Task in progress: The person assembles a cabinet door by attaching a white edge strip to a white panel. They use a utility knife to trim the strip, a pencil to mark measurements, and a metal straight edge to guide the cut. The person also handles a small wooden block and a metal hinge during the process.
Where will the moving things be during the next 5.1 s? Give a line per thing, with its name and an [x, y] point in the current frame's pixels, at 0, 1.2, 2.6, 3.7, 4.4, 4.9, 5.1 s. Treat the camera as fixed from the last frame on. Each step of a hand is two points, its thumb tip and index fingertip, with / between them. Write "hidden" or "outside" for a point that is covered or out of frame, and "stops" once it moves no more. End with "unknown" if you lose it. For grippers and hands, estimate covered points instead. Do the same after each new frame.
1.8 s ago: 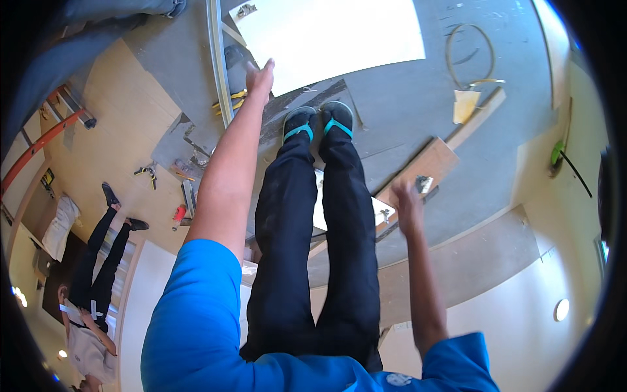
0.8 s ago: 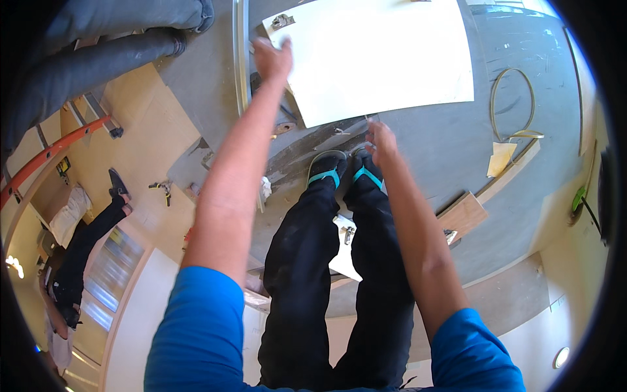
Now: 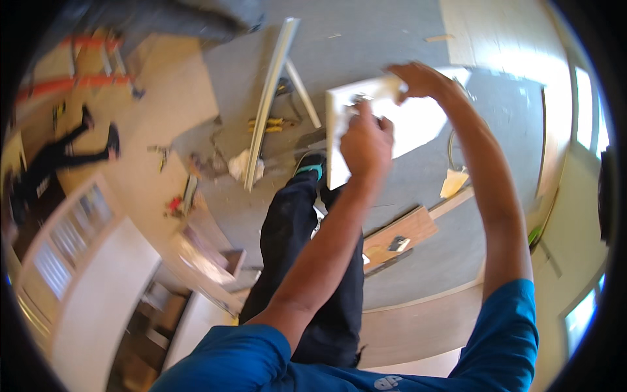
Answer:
white cabinet door with metal hinges: [392, 122] [193, 369] [24, 268] [54, 272] [76, 291] [83, 288] [89, 281]
left hand: [382, 116]/[368, 109] [299, 330]/[303, 328] [23, 247]/[21, 238] [31, 241]/[32, 243] [95, 288]/[105, 298] [126, 311]/[138, 305] [131, 306]/[144, 301]
right hand: [403, 102]/[384, 66] [395, 314]/[434, 268] [23, 231]/[21, 212] [28, 232]/[33, 238] [68, 278]/[74, 278] [85, 288]/[90, 285] [91, 285]/[96, 283]

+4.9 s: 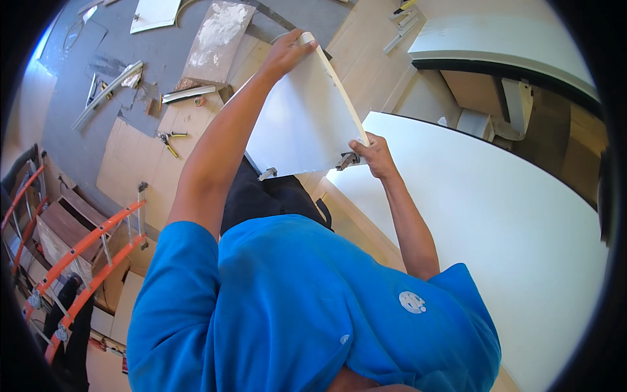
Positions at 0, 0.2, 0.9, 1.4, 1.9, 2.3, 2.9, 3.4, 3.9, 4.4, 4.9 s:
white cabinet door with metal hinges: [306, 118] [290, 108] [268, 80] [269, 75] [268, 82] [270, 83] [271, 88] [264, 87] [259, 87] [254, 92] [256, 93]
left hand: [315, 43]/[306, 37] [302, 38]/[293, 31] [285, 70]/[277, 68] [271, 63]/[269, 69] [273, 78]/[270, 78] [273, 77]/[272, 80] [283, 86]/[279, 83] [277, 80]/[274, 80] [273, 83]/[269, 81] [258, 56]/[252, 60] [255, 57]/[249, 61]
right hand: [350, 141]/[348, 138] [342, 132]/[342, 129] [294, 112]/[298, 105] [281, 108]/[285, 101] [281, 123]/[291, 110] [286, 105]/[288, 99] [282, 49]/[267, 59] [276, 52]/[261, 62] [255, 65]/[259, 50] [252, 70]/[251, 57] [249, 71]/[249, 59]

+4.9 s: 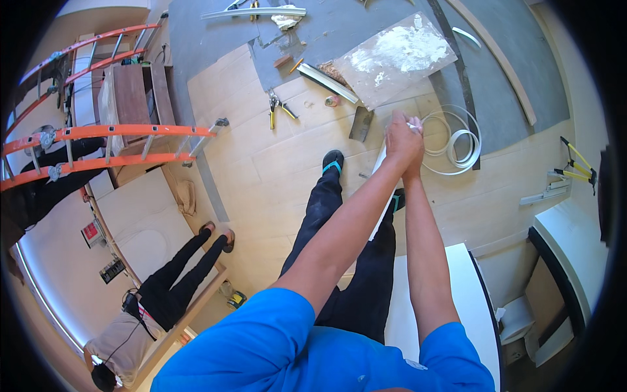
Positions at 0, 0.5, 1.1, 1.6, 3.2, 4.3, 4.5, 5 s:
white cabinet door with metal hinges: [383, 167] [381, 211] [386, 166] [389, 168] [404, 151] [403, 157] [406, 155] [409, 156]
left hand: [417, 125]/[407, 122] [415, 127]/[403, 127] [407, 119]/[391, 115] [416, 125]/[402, 121] [406, 117]/[397, 119] [414, 128]/[400, 122] [415, 127]/[401, 123] [418, 132]/[407, 128]
right hand: [399, 134]/[410, 120] [389, 150]/[412, 135] [376, 169]/[400, 154] [378, 169]/[403, 155] [369, 166]/[387, 155] [370, 167]/[395, 157] [373, 168]/[399, 157] [375, 169]/[399, 159]

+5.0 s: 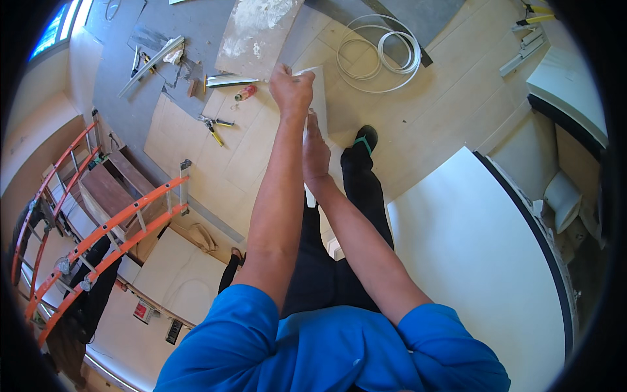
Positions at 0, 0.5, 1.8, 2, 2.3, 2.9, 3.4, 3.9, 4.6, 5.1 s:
white cabinet door with metal hinges: [316, 103] [317, 107] [317, 108] [316, 108] [316, 108] [315, 116] [307, 125] [301, 131] [300, 117] [309, 121]
left hand: [308, 74]/[292, 79] [311, 73]/[293, 78] [303, 76]/[291, 76] [304, 72]/[288, 76] [300, 70]/[281, 75] [303, 70]/[282, 72] [307, 69]/[288, 69] [311, 70]/[296, 71] [319, 69]/[302, 66] [230, 179]/[232, 179]
right hand: [293, 137]/[313, 112] [297, 135]/[314, 112] [292, 135]/[304, 125] [292, 133]/[304, 117] [294, 128]/[305, 115] [288, 135]/[302, 116] [292, 134]/[300, 135] [298, 128]/[308, 131] [300, 120]/[316, 104] [318, 108]/[339, 99]

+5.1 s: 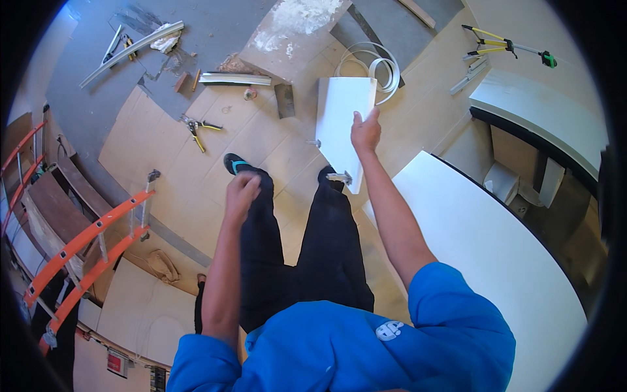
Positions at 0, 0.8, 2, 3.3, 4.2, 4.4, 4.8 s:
white cabinet door with metal hinges: [343, 122] [341, 126] [374, 153] [319, 132] [324, 130] [326, 132] [336, 135]
yellow-handled pliers: [130, 47] hidden [133, 55] [151, 175] [238, 319] [252, 305] [257, 271]
left hand: [256, 178]/[256, 179] [159, 234]/[163, 231] [139, 76]/[140, 70] [165, 234]/[165, 220] [250, 321]/[249, 321] [263, 307]/[263, 307] [273, 277]/[271, 273]
right hand: [356, 112]/[373, 106] [356, 122]/[376, 121] [407, 154]/[420, 162] [317, 130]/[339, 109] [321, 119]/[348, 98] [328, 118]/[351, 99] [336, 124]/[353, 110]

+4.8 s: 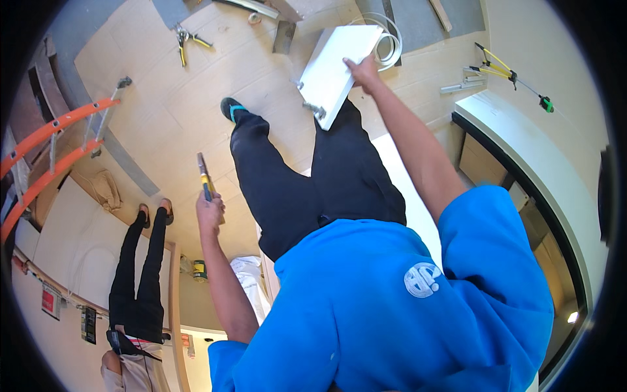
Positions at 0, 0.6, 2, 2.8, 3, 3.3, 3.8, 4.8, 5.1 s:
white cabinet door with metal hinges: [335, 72] [349, 73] [349, 75] [353, 82] [340, 87] [342, 79] [342, 74] [340, 72] [335, 72]
yellow-handled pliers: [206, 180] [355, 83] [388, 41] [384, 53] [385, 55] [367, 169] [362, 183] [270, 230] [244, 137]
short white edge strip: hidden hidden [338, 95] [383, 83] [387, 82] [417, 104] [427, 107] [314, 13] [314, 13]
left hand: [220, 201]/[218, 197] [356, 111]/[354, 97] [385, 59]/[373, 54] [376, 67]/[368, 65] [379, 75]/[372, 74] [368, 206]/[364, 206] [364, 220]/[356, 219] [287, 240]/[281, 231] [265, 152]/[256, 134]
right hand: [340, 60]/[361, 55] [344, 53]/[376, 36] [350, 40]/[359, 32] [352, 27]/[346, 23] [336, 28]/[331, 24] [340, 23]/[335, 18] [340, 51]/[359, 53] [335, 77]/[343, 71] [333, 80]/[337, 83]

